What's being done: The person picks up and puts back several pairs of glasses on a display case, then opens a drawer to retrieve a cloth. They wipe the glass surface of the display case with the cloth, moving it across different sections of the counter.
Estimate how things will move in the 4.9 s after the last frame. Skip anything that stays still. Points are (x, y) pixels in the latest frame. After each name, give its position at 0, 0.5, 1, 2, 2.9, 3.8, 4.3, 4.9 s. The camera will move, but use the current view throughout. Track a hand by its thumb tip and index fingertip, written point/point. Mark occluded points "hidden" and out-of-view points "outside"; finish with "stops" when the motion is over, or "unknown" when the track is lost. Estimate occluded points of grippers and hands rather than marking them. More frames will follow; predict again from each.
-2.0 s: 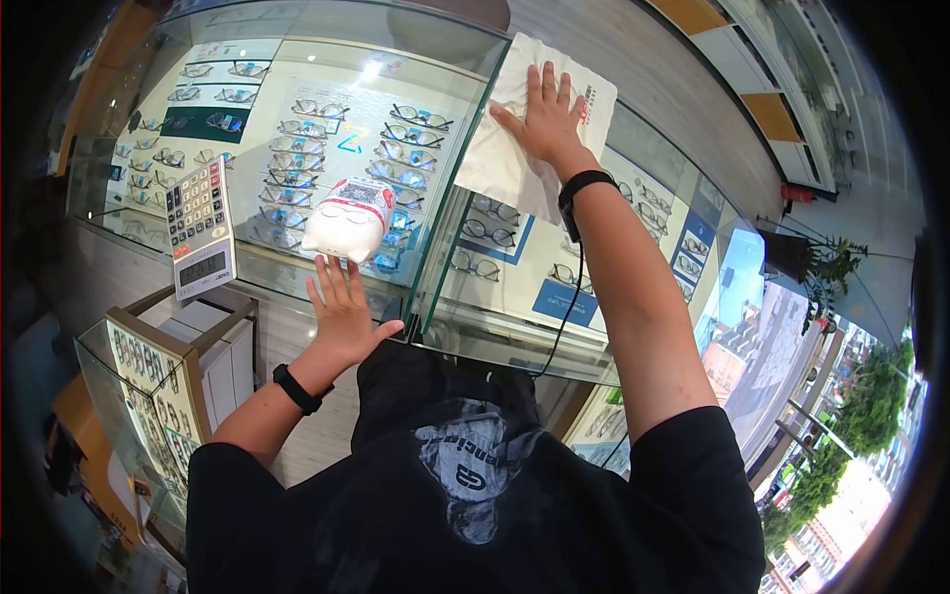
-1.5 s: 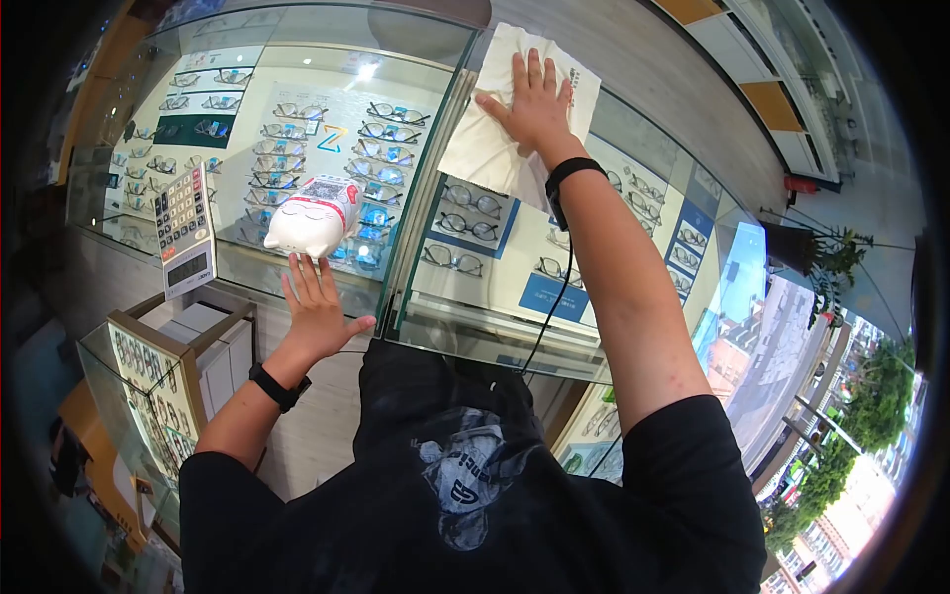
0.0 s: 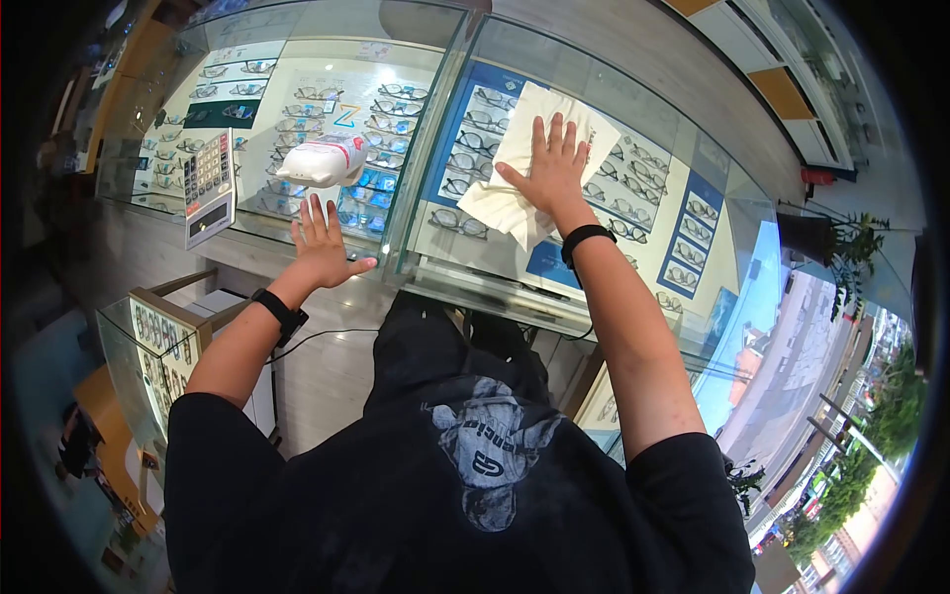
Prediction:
cream-white cleaning cloth: hidden (520, 219) (507, 262) (576, 275) (575, 264) (592, 194) (599, 159) (612, 130)

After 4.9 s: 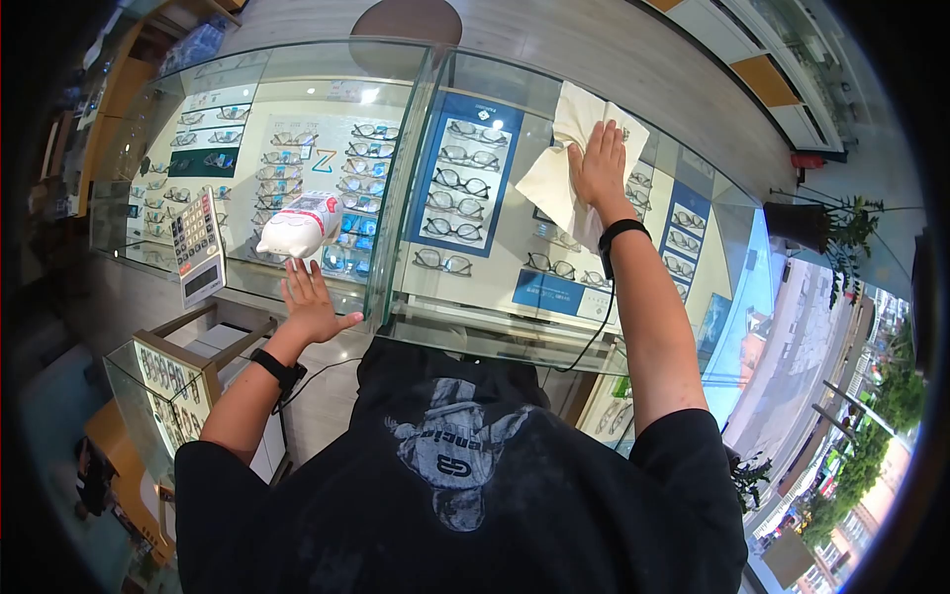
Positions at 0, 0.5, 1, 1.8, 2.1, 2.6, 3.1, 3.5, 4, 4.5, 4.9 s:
cream-white cleaning cloth: (585, 159) (604, 148) (630, 176) (617, 247) (610, 275) (598, 318) (624, 329) (641, 338) (662, 291) (671, 243) (679, 215)
right hand: (571, 145)/(603, 122) (595, 137)/(617, 110) (609, 170)/(645, 142) unknown

